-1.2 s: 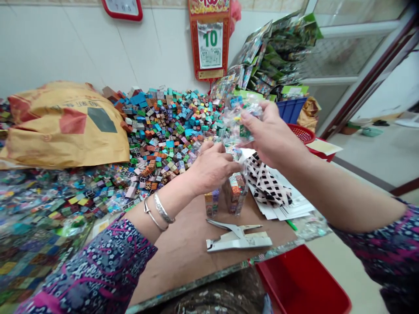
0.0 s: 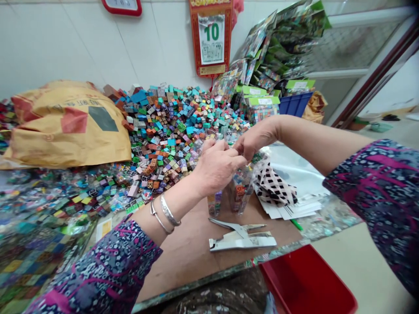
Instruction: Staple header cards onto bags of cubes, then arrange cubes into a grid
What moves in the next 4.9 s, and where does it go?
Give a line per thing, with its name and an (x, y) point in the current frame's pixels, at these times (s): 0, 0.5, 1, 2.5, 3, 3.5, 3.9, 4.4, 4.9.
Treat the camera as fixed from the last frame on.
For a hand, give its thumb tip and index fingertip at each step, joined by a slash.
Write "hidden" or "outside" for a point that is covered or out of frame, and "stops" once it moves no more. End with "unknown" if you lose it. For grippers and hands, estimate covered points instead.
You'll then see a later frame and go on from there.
right hand: (245, 168)/(237, 167) (243, 165)/(236, 158) (242, 165)/(240, 164) (164, 261)/(161, 255) (166, 269)/(159, 258) (170, 278)/(160, 263) (170, 278)/(162, 263) stops

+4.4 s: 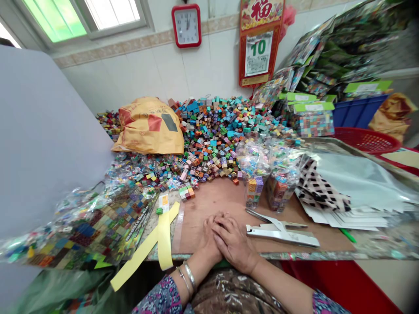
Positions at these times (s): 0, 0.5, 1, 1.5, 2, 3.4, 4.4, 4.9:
clear plastic bag of colorful cubes: (253, 173) (253, 173) (253, 173) (253, 173) (253, 173) (243, 167) (220, 178) (212, 190)
left hand: (226, 232)/(232, 220) (225, 231)/(231, 220) (225, 234)/(234, 223) (225, 234)/(231, 219) (226, 229)/(231, 218) (230, 147)/(229, 151) (204, 163)/(198, 167) (201, 186)/(198, 194)

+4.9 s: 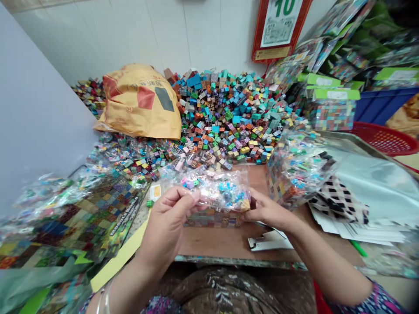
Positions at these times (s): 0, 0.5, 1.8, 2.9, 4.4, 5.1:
clear plastic bag of colorful cubes: (213, 196) (209, 199) (212, 201) (219, 205) stops
left hand: (200, 192)/(195, 202) (199, 217)/(200, 210) (194, 200)/(194, 204) (202, 195)/(199, 205) (205, 193)/(205, 196) (204, 191)/(202, 197)
right hand: (241, 218)/(229, 192) (249, 215)/(234, 188) (205, 178)/(200, 185) (229, 182)/(224, 191) (230, 182)/(232, 192) (210, 177)/(209, 182)

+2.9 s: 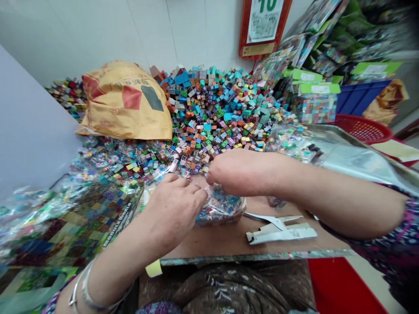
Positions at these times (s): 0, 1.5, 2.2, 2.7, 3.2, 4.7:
clear plastic bag of colorful cubes: (217, 206) (218, 205) (216, 205) (206, 203) (208, 203) (215, 202)
left hand: (199, 196)/(197, 206) (202, 195)/(203, 197) (201, 192)/(199, 199) (195, 188)/(194, 194) (200, 188)/(193, 200) (202, 195)/(200, 204)
right hand: (226, 181)/(221, 191) (227, 181)/(229, 190) (206, 177)/(205, 182) (212, 196)/(208, 197) (213, 197)/(206, 188) (226, 191)/(226, 194)

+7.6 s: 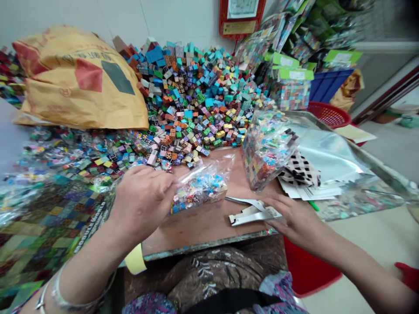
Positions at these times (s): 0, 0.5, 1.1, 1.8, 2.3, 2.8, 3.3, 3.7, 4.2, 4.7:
clear plastic bag of colorful cubes: (198, 188) (198, 190) (198, 189) (198, 189) (198, 190) (194, 191) (184, 194) (181, 199) (180, 207) (177, 210)
metal plier stapler: (254, 213) (254, 213) (254, 213) (260, 211) (256, 215) (305, 207) (242, 187) hidden hidden (135, 166)
left hand: (176, 180)/(168, 195) (177, 182)/(169, 193) (180, 184)/(170, 193) (181, 184)/(173, 191) (180, 183)/(171, 193) (175, 179)/(171, 189) (174, 179)/(172, 190) (174, 181)/(174, 191) (167, 182)/(167, 188) (167, 177)/(165, 188)
right hand: (271, 219)/(259, 201) (256, 219)/(240, 211) (246, 224)/(234, 209) (256, 219)/(236, 198) (265, 221)/(244, 197) (317, 226)/(280, 162) unknown

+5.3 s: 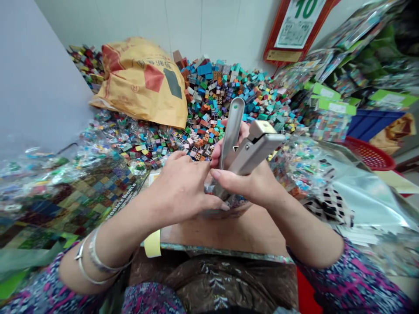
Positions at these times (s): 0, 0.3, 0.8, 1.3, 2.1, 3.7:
clear plastic bag of colorful cubes: (226, 209) (229, 206) (232, 195) (232, 195) (225, 196) (252, 160)
metal plier stapler: (244, 155) (244, 153) (239, 154) (235, 154) (237, 148) hidden
left hand: (221, 201)/(207, 185) (223, 199)/(213, 185) (223, 199)/(217, 182) (226, 202)/(213, 184) (204, 191)/(206, 180) (255, 139)/(250, 142)
right hand: (210, 175)/(221, 150) (211, 176)/(222, 140) (225, 139)/(227, 115) (213, 142)/(229, 118) (210, 127)/(232, 115) unknown

